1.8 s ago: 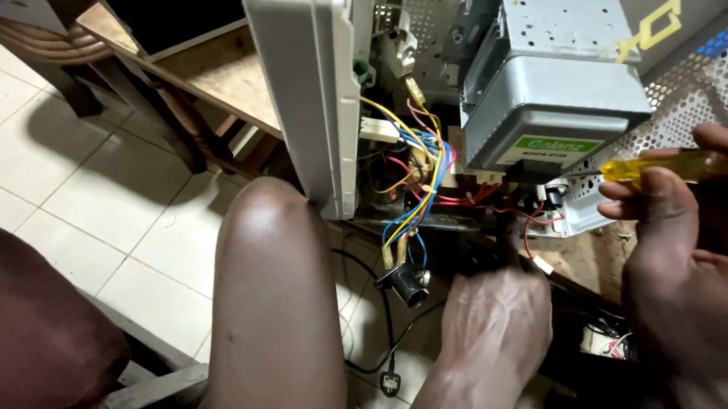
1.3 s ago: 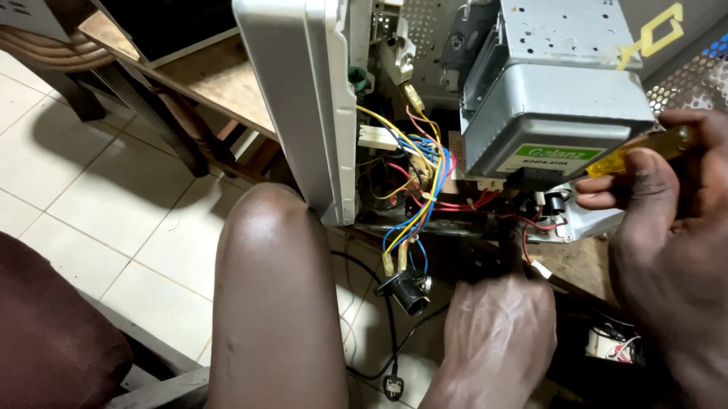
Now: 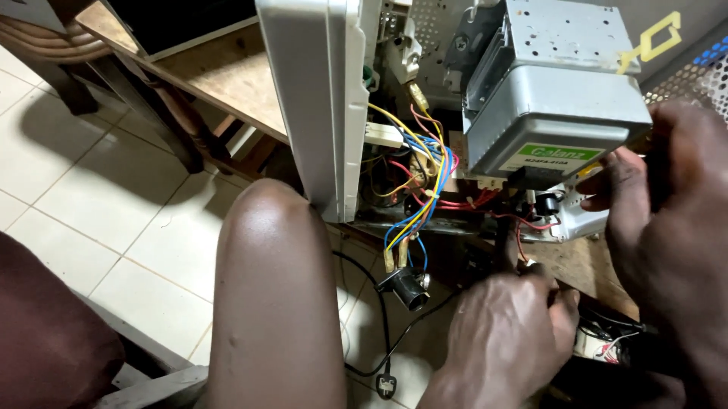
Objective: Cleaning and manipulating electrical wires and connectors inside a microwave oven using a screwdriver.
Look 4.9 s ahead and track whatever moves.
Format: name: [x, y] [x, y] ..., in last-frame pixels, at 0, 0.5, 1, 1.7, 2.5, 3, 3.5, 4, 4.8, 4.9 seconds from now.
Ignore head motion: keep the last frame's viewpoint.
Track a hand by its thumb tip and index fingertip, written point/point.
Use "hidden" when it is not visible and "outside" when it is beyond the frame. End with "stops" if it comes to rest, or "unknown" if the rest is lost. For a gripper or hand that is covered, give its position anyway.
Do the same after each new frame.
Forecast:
red wire with white connector: [523, 253] [523, 253] [523, 253] [529, 233] [554, 269] [553, 262] [561, 258] [562, 261] [551, 259] [557, 257]
left hand: [563, 299]/[540, 312] [586, 314]/[565, 312] [574, 309]/[546, 313] [519, 275]/[535, 255] [546, 281]/[570, 273] [549, 262]/[537, 233] [556, 256]/[557, 214] [558, 259]/[547, 216] [555, 259]/[553, 240] [559, 264]/[557, 243]
right hand: [616, 151]/[634, 118] [620, 130]/[642, 142] [602, 150]/[619, 128] [608, 163]/[618, 136] [603, 151]/[605, 105] [607, 161]/[594, 133] [615, 151]/[597, 111] [629, 142]/[618, 99] [608, 142]/[611, 120] [629, 150]/[635, 124]

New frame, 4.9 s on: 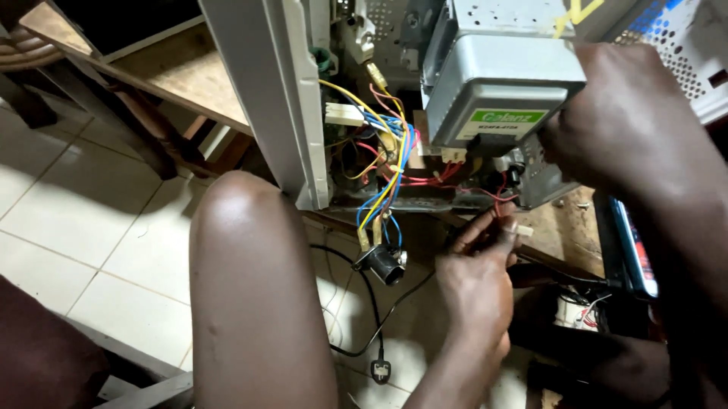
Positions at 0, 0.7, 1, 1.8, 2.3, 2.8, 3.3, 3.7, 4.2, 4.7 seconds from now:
yellow-handled screwdriver: hidden hidden [537, 144] hidden hidden hidden [594, 151] outside [573, 227] [546, 222]
red wire with white connector: [514, 225] [505, 222] [514, 225] [514, 210] [521, 203] [529, 195] [538, 187] [530, 167] [530, 157] hidden
left hand: [514, 229]/[512, 211] [500, 223]/[493, 210] [508, 226]/[504, 218] [533, 232]/[515, 249] [520, 192]/[517, 186] [530, 167]/[511, 193] [523, 229]/[533, 182] [524, 188]/[531, 178] [532, 181]/[544, 162] [561, 180]/[558, 145]
right hand: [565, 117]/[569, 93] [553, 130]/[568, 110] [579, 138]/[589, 133] [560, 130]/[567, 124] [557, 122]/[568, 111] [571, 130]/[584, 133] [577, 162]/[589, 163] [678, 206]/outside [548, 231]/[552, 191] [513, 218]/[533, 187]

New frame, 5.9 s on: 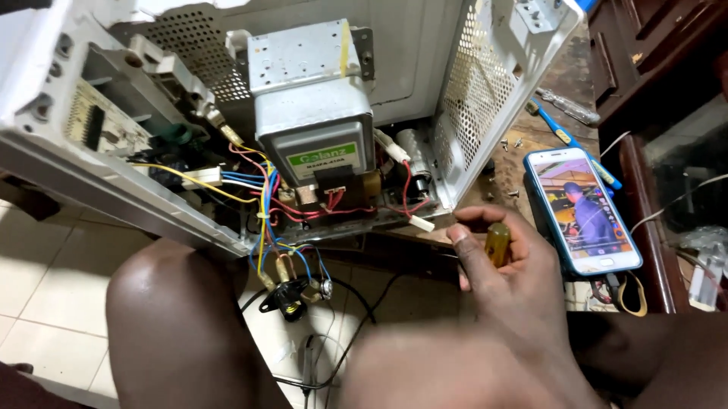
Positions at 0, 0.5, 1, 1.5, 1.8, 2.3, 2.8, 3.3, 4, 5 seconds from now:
yellow-handled screwdriver: [496, 245] [505, 252] [512, 252] [494, 252] [488, 257] [485, 272] [493, 270] [484, 275] hidden [485, 289]
right hand: [454, 240]/[454, 218] [462, 249]/[463, 228] [470, 255]/[470, 231] [460, 265]/[453, 241] [460, 277]/[450, 252] [457, 290]/[444, 259] [465, 273]/[462, 244] [459, 266]/[460, 240] [456, 242]/[461, 264] [470, 257]/[469, 274]

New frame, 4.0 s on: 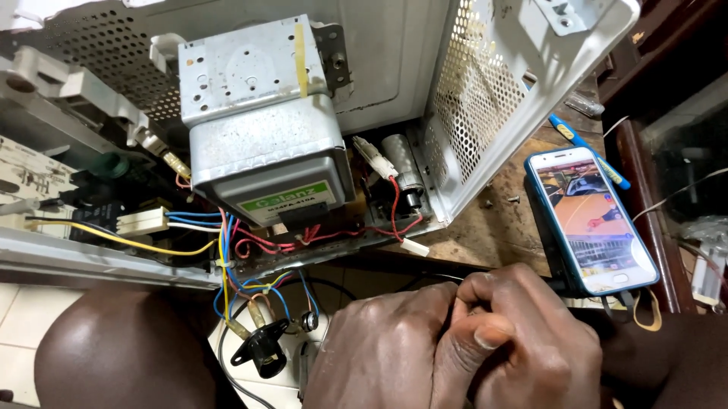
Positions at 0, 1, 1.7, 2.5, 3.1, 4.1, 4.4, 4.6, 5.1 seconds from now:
yellow-handled screwdriver: hidden [487, 349] [540, 327] [494, 331] [553, 331] [597, 327] [560, 351] [585, 339] [567, 352]
left hand: [501, 323]/[449, 341] [476, 296]/[430, 354] [430, 285]/[465, 282] [443, 333]/[459, 302] [431, 348]/[473, 250] [477, 362]/[530, 261] [466, 372]/[513, 260] [468, 354]/[512, 271] [458, 307]/[486, 292]
right hand: [450, 299]/[457, 314] [467, 308]/[467, 328] [493, 308]/[502, 300] [478, 302]/[478, 290] [483, 296]/[502, 265] [530, 309]/[529, 290] [503, 336]/[505, 312] [531, 321]/[528, 309] [498, 306]/[512, 284]

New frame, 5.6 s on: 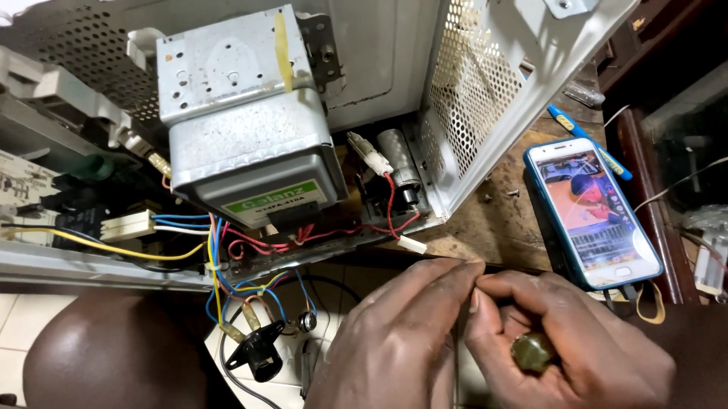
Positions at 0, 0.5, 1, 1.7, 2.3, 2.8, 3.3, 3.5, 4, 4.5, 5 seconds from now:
yellow-handled screwdriver: [531, 352] [519, 352] [545, 350] [533, 353] [518, 362] [532, 351] [538, 357] [514, 354] [537, 331] [505, 317] [479, 311]
left hand: [451, 331]/[476, 274] [460, 341]/[475, 279] [450, 344]/[469, 306] [454, 336]/[456, 318] [432, 332]/[446, 311] [431, 329]/[452, 311] [432, 321]/[451, 309] [424, 334]/[446, 312] [392, 304]/[375, 292] [405, 299]/[368, 279] [412, 289]/[357, 229]
right hand: [477, 295]/[494, 279] [494, 306]/[496, 297] [496, 335]/[495, 326] [475, 319]/[485, 305] [461, 320]/[470, 294] [475, 317]/[489, 282] [476, 311]/[497, 281] [466, 313]/[476, 293] [476, 308]/[487, 300] [456, 309]/[466, 298] [439, 314]/[436, 256]

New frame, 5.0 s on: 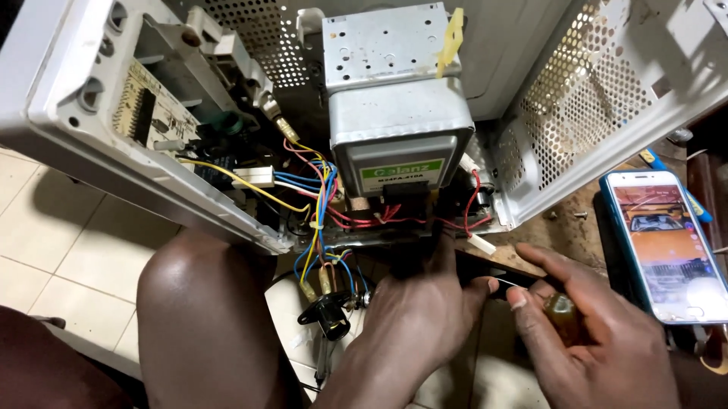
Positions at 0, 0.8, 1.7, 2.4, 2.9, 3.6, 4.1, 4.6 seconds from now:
yellow-handled screwdriver: [562, 316] [555, 301] hidden [493, 200] [521, 214] [511, 99] [492, 71] [494, 82]
left hand: [486, 285]/[435, 221] [497, 276]/[446, 187] [482, 285]/[466, 285] [482, 280]/[460, 283] [493, 294]/[458, 308] [481, 296]/[446, 304] [482, 299]/[455, 299] [485, 302]/[448, 309]
right hand: [518, 312]/[523, 257] [519, 302]/[515, 261] [498, 209]/[486, 161] [513, 213]/[500, 172] [499, 223]/[505, 176] [489, 112]/[516, 78] [505, 28]/[533, 2] [526, 36]/[540, 77]

